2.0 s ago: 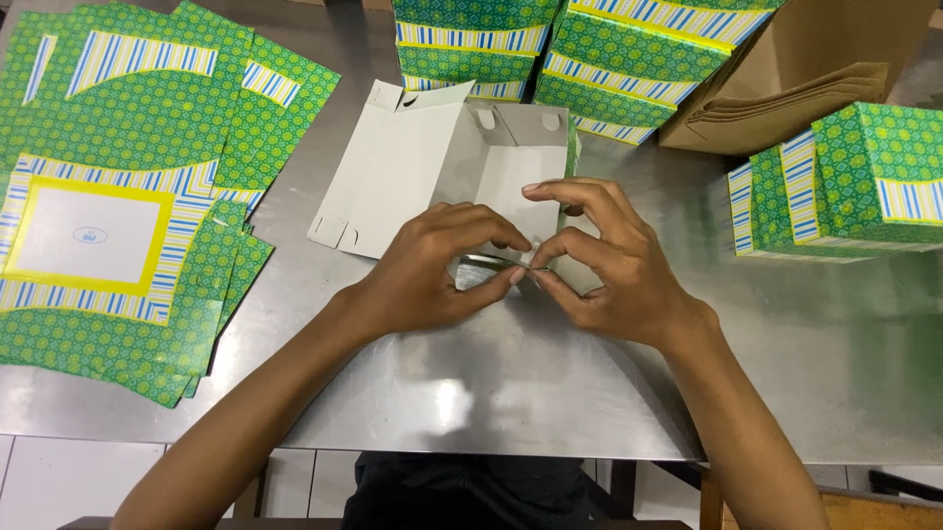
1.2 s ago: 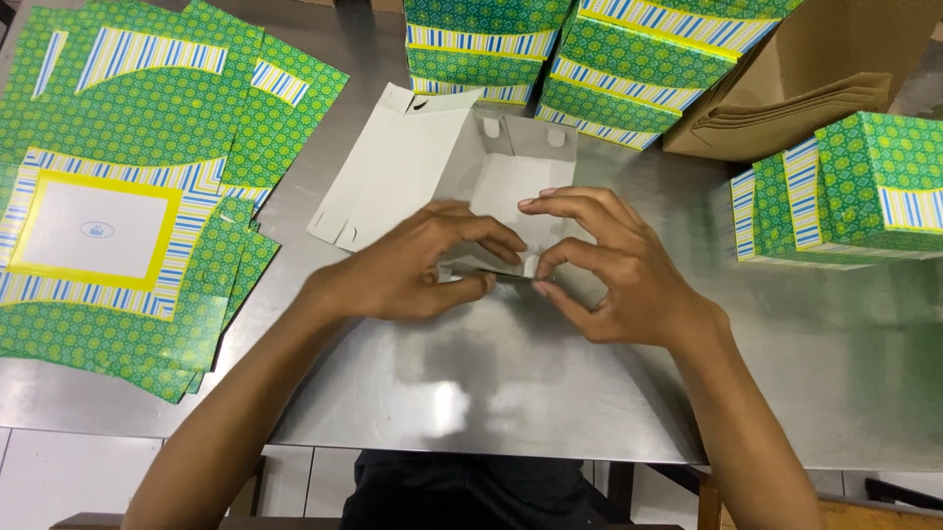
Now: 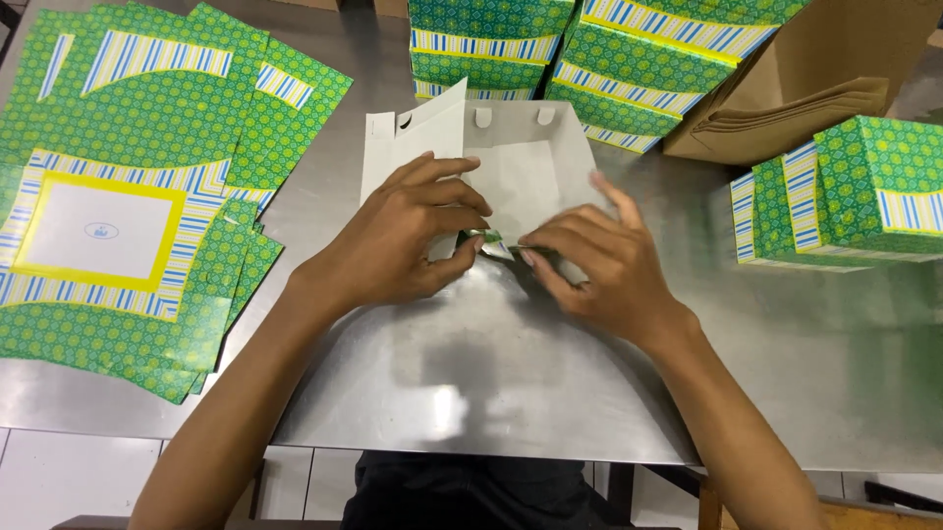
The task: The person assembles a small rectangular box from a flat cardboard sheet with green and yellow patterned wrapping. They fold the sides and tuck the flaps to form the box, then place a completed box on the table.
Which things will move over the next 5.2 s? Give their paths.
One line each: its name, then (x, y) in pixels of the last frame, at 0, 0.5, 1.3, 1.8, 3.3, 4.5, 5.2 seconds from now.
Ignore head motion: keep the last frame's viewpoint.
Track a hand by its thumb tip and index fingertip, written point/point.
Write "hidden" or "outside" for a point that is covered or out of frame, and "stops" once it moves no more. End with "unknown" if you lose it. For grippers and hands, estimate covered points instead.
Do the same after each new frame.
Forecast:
green patterned cardboard box with hinged lid: (486, 180) (490, 166) (501, 192) (501, 191) (508, 194) (504, 217) (483, 195)
left hand: (482, 242)/(483, 238) (466, 197)/(476, 189) (508, 244)/(523, 235) (505, 242)/(522, 234) (492, 275)/(533, 226) (402, 195)/(440, 222) (534, 293)/(516, 257)
right hand: (525, 246)/(526, 247) (565, 225)/(566, 222) (528, 251)/(530, 271) (539, 243)/(537, 268) (524, 263)/(527, 257) (579, 191)/(586, 181) (577, 205)/(579, 205)

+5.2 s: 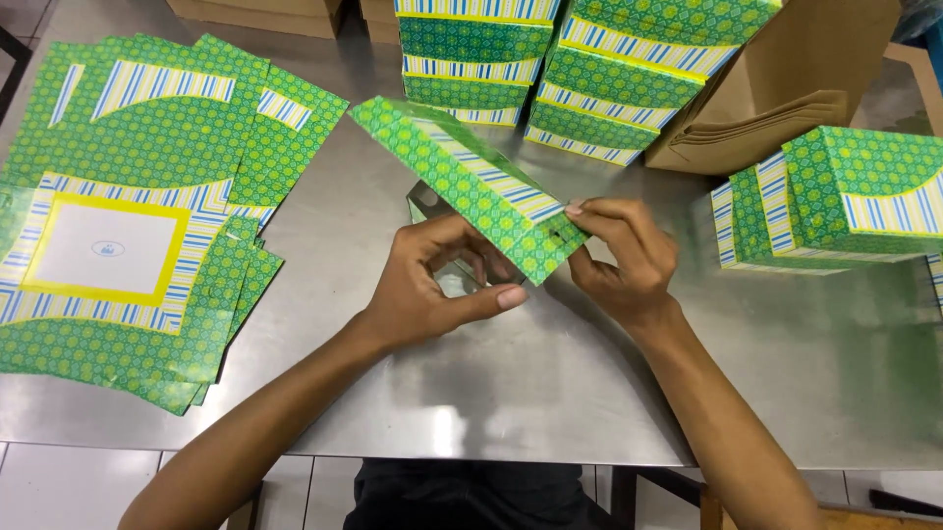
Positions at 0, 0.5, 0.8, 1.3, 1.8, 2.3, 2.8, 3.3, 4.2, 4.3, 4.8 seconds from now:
green patterned cardboard box with hinged lid: (474, 206) (475, 187) (477, 182) (471, 181) (469, 188) (471, 189) (471, 188) (471, 193) (552, 222) (561, 219) (574, 235)
left hand: (523, 295)/(506, 263) (510, 246)/(502, 242) (503, 238)/(500, 226) (508, 248)/(505, 236) (514, 257)/(507, 251) (516, 257)/(509, 251) (516, 258)/(513, 253) (511, 260)/(521, 253) (459, 198)/(458, 202) (470, 214)/(470, 217) (487, 243)/(509, 245)
right hand: (564, 215)/(566, 215) (560, 214)/(569, 208) (553, 217)/(568, 207) (551, 249)/(552, 242) (549, 247)/(549, 241) (534, 253)/(533, 248) (532, 251)/(535, 250) (523, 249)/(549, 236) (639, 197)/(653, 214) (600, 236)/(598, 244) (540, 254)/(554, 260)

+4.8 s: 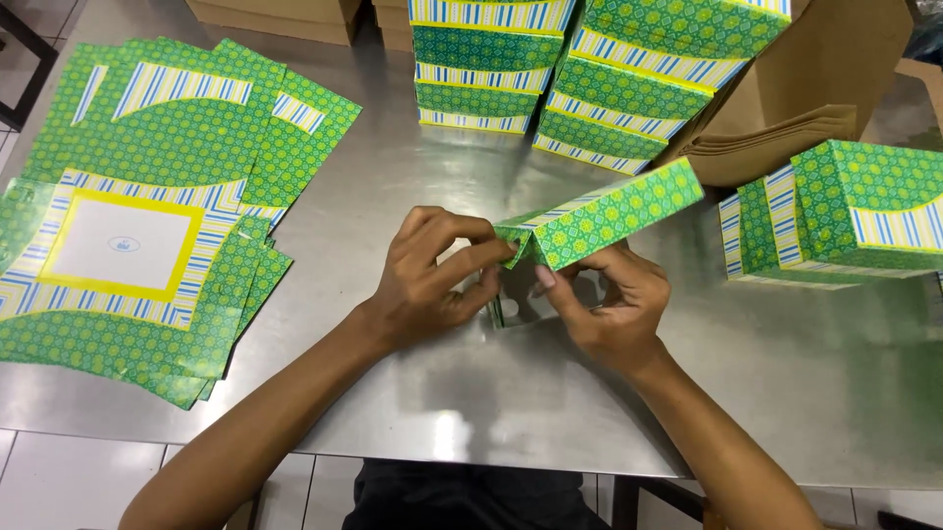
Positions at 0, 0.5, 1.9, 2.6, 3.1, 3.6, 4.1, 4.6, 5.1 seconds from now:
green patterned cardboard box with hinged lid: (578, 243) (575, 243) (576, 241) (577, 239) (578, 239) (577, 244) (577, 246) (527, 223) (493, 223)
left hand: (491, 249)/(512, 252) (513, 261)/(511, 262) (519, 264)/(519, 262) (523, 266)/(523, 262) (521, 271)/(522, 270) (522, 273)/(521, 270) (515, 259)/(510, 261) (433, 171)/(432, 169) (446, 176)/(403, 124)
right hand: (543, 262)/(557, 268) (548, 268)/(556, 267) (550, 268)/(563, 263) (541, 269)/(553, 267) (543, 272)/(555, 267) (537, 277)/(548, 276) (535, 278)/(528, 270) (615, 251)/(642, 208) (576, 227)/(583, 183)

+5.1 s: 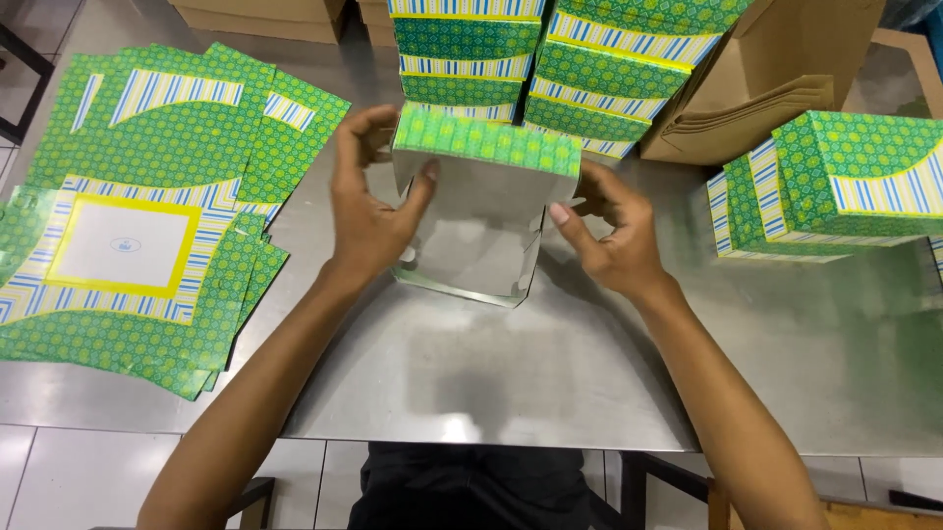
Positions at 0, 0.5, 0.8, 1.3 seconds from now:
green patterned cardboard box with hinged lid: (479, 206) (506, 202) (540, 140) (529, 146)
left hand: (430, 161)/(385, 111) (372, 133)/(400, 113) (455, 186)/(390, 121) (517, 269)/(405, 136)
right hand: (561, 207)/(567, 164) (573, 188)/(594, 157) (607, 157)/(635, 140) (581, 183)/(626, 158)

